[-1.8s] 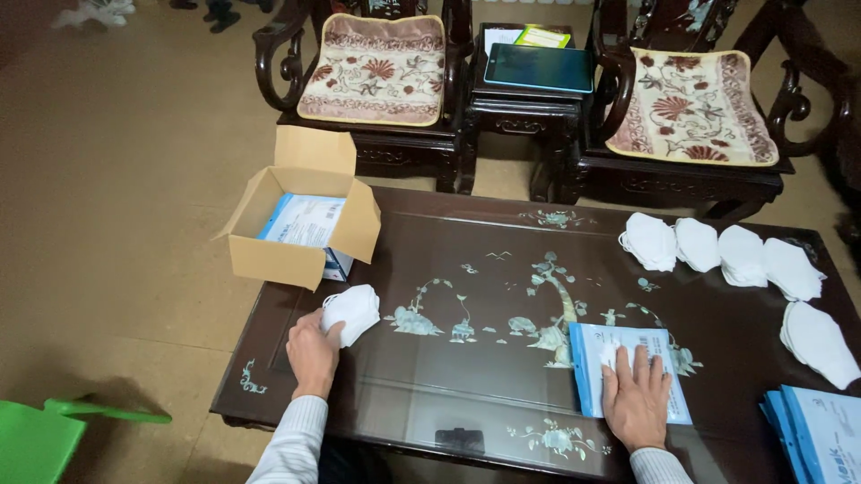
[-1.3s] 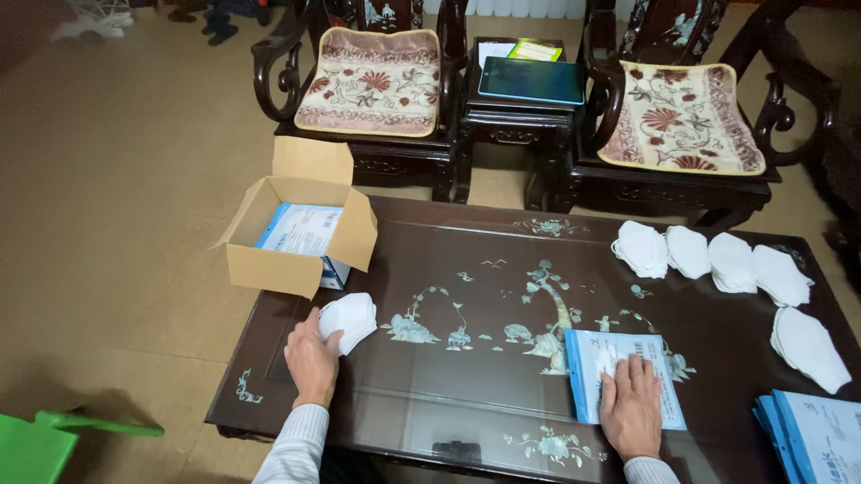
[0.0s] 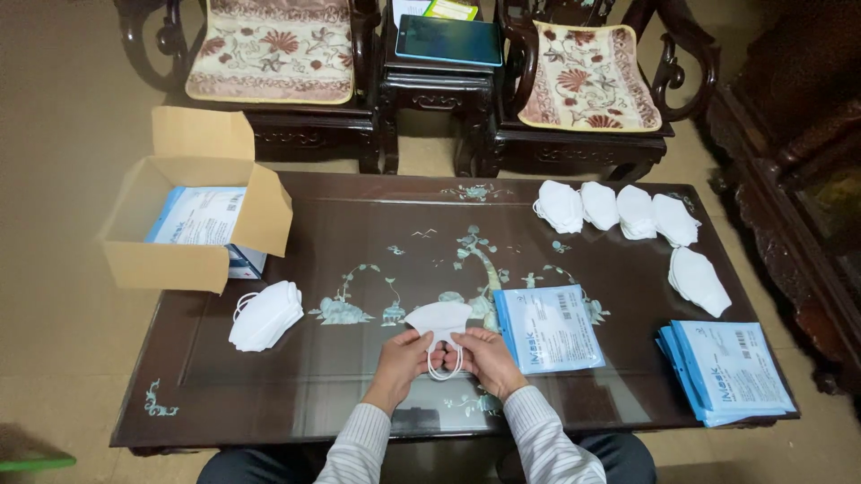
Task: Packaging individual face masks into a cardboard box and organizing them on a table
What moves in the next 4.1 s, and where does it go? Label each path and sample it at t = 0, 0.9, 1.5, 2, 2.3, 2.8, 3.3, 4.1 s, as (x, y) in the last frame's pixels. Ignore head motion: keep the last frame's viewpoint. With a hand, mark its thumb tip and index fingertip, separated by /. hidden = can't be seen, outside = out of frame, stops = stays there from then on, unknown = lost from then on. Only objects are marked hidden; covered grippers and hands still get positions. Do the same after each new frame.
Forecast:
blue and white mask pouch: (549, 328) (549, 328) (550, 326) (518, 329) (495, 331) (478, 340) stops
white folded face mask: (439, 323) (434, 346) (434, 344) (465, 354) (450, 350) (437, 344) hidden hidden
left hand: (434, 334)/(436, 334) (403, 317)/(434, 318) (431, 337)/(434, 332) (457, 344)/(468, 343) (447, 343)/(447, 355) (433, 324)/(443, 340) (472, 340)/(469, 335) (456, 340)/(458, 350)
right hand: (451, 335)/(452, 341) (450, 336)/(452, 333) (504, 338)/(528, 321) (494, 348)/(498, 343) (476, 349)/(479, 350) (476, 345)/(487, 312) (480, 346)/(486, 313) (472, 349)/(479, 316)

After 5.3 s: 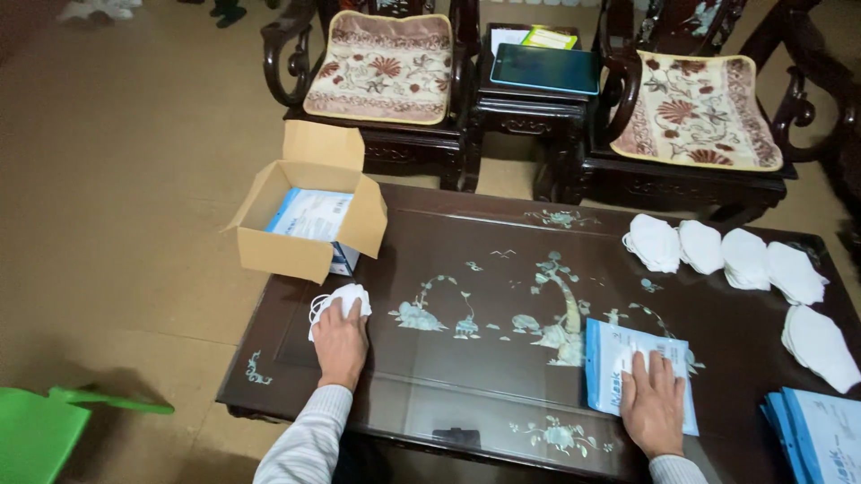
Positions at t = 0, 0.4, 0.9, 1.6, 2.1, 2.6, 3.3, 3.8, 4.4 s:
blue and white mask pouch: (639, 375) (639, 375) (639, 375) (639, 375) (639, 375) (639, 375) (639, 375) (642, 377) (557, 371)
white folded face mask: (342, 308) (342, 311) (371, 311) (509, 345) (506, 347) (507, 373) (496, 369) (502, 372) (510, 380)
left hand: (363, 319)/(357, 300) (333, 330)/(313, 318) (362, 326)/(362, 322) (497, 343)/(502, 346) (502, 361)/(503, 360) (496, 377)/(499, 369) (498, 360)/(500, 357) (502, 358)/(505, 360) (513, 367)/(505, 381)
right hand: (626, 376)/(637, 353) (626, 377)/(637, 355) (624, 378)/(636, 355) (522, 355)/(519, 358) (512, 360)/(508, 365) (532, 361)/(516, 354) (535, 358)/(538, 352) (597, 372)/(609, 375) (536, 385)/(539, 384)

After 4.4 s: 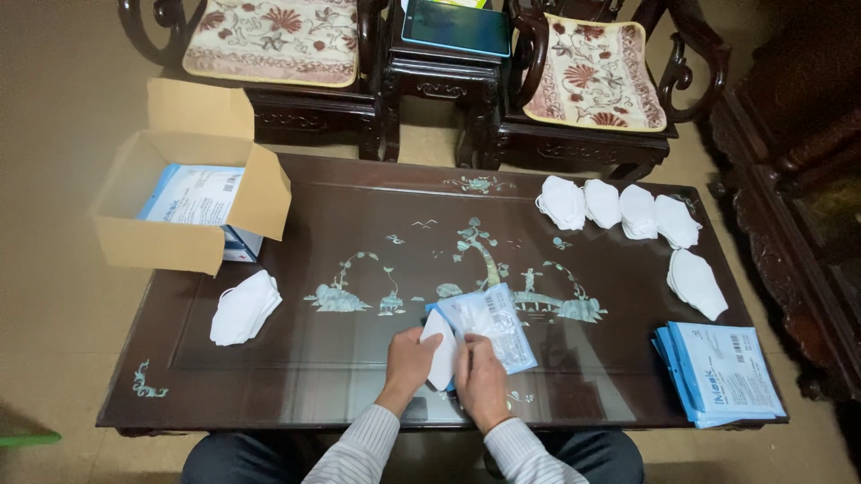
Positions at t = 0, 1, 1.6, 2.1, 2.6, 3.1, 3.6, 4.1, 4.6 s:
blue and white mask pouch: (482, 333) (472, 336) (470, 336) (469, 339) (554, 323) stops
white folded face mask: (245, 308) (245, 308) (245, 308) (245, 308) (245, 308) (247, 300) (240, 302) (443, 323) (432, 312)
left hand: (439, 336)/(432, 351) (461, 334)/(461, 333) (451, 336)/(440, 352) (443, 333)/(431, 351) (410, 334)/(410, 328) (244, 322)/(212, 315) (231, 314)/(223, 311) (423, 330)/(426, 318) (429, 327)/(432, 330)
right hand: (462, 349)/(465, 348) (470, 343)/(479, 309) (463, 345)/(473, 312) (455, 347)/(466, 314) (545, 328)/(548, 306) (554, 323)/(564, 301) (549, 325)/(559, 303) (517, 313)/(495, 311) (440, 326)/(438, 330)

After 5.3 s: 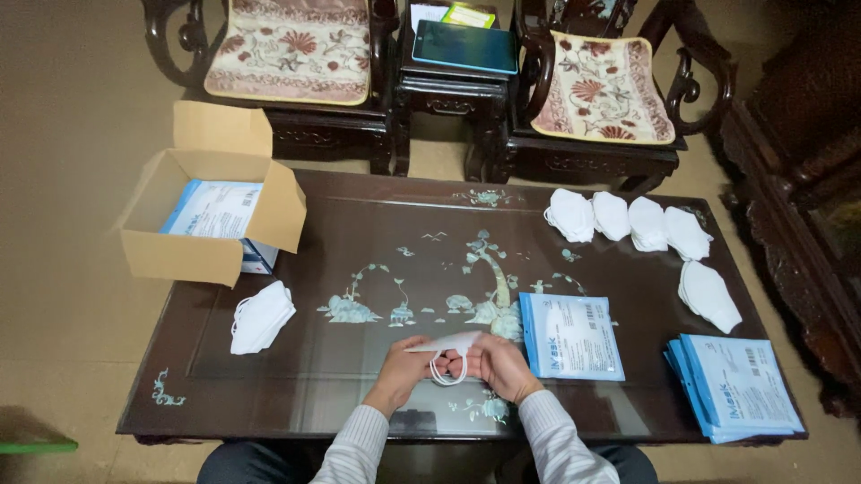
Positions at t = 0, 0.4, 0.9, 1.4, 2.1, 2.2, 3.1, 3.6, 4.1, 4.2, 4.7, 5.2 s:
blue and white mask pouch: (570, 337) (570, 337) (571, 334) (550, 334) (491, 338) (490, 340) (472, 341) (472, 343) (472, 343) (471, 344) (515, 335) (576, 333)
left hand: (441, 349)/(437, 342) (410, 326)/(433, 326) (439, 339)/(443, 336) (445, 344)/(452, 340) (439, 342)/(434, 358) (440, 343)/(433, 360) (467, 330)/(472, 329) (455, 341)/(455, 343) (451, 341)/(456, 349) (450, 340)/(452, 350) (402, 340)/(401, 331) (329, 323)/(329, 314)
right hand: (469, 337)/(452, 345) (459, 339)/(461, 334) (533, 327)/(552, 314) (527, 346)/(534, 337) (465, 358)/(471, 361) (465, 358)/(471, 364) (477, 349)/(491, 314) (470, 353)/(480, 318) (467, 355)/(475, 319) (466, 355)/(474, 320) (504, 342)/(517, 314) (572, 336)/(584, 314)

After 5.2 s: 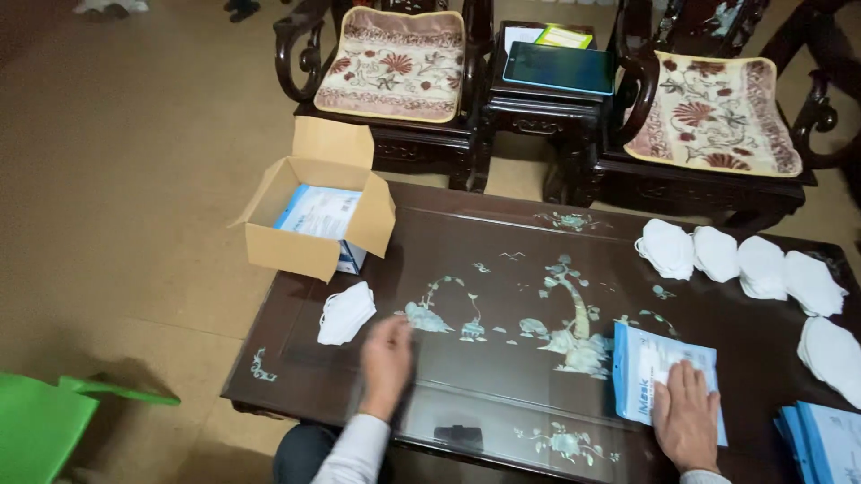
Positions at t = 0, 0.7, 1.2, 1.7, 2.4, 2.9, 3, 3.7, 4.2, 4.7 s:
blue and white mask pouch: (667, 382) (667, 384) (667, 384) (667, 384) (667, 384) (667, 384) (667, 384) (668, 383) (626, 377) (554, 374)
white folded face mask: (346, 313) (348, 310) (452, 339) (516, 347) (516, 352) (514, 379) (511, 372) (512, 371) (529, 381) (503, 373)
left hand: (406, 328)/(407, 320) (343, 330)/(324, 319) (434, 343)/(427, 327) (510, 360)/(513, 361) (510, 366)/(512, 363) (504, 375)/(509, 364) (473, 337)/(509, 345) (510, 363)/(515, 362) (525, 371)/(532, 369) (510, 359)/(515, 372)
right hand: (659, 384)/(676, 361) (656, 386)/(672, 366) (624, 362)/(616, 346) (522, 361)/(520, 367) (528, 367)/(526, 371) (528, 377)/(525, 371) (529, 370)/(528, 366) (616, 369)/(644, 364) (593, 386)/(602, 379) (518, 388)/(525, 379)

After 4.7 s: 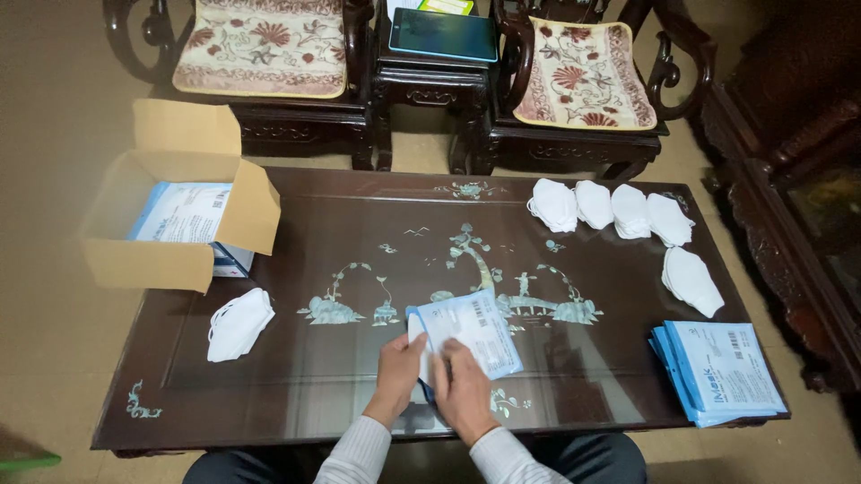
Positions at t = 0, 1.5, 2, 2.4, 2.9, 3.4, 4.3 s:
blue and white mask pouch: (465, 340) (464, 340) (463, 342) (505, 330) (560, 325) stops
white folded face mask: (239, 325) (239, 325) (239, 325) (239, 325) (239, 325) (244, 319) (439, 334)
left hand: (424, 333)/(430, 345) (446, 338)/(438, 354) (443, 337)/(436, 352) (394, 337)/(390, 326) (305, 326)/(302, 315) (240, 344)/(209, 331) (421, 341)/(426, 338)
right hand: (434, 360)/(441, 350) (458, 348)/(467, 312) (455, 349)/(463, 314) (495, 334)/(504, 308) (555, 327)/(563, 302) (553, 324)/(563, 304) (515, 322)/(507, 305)

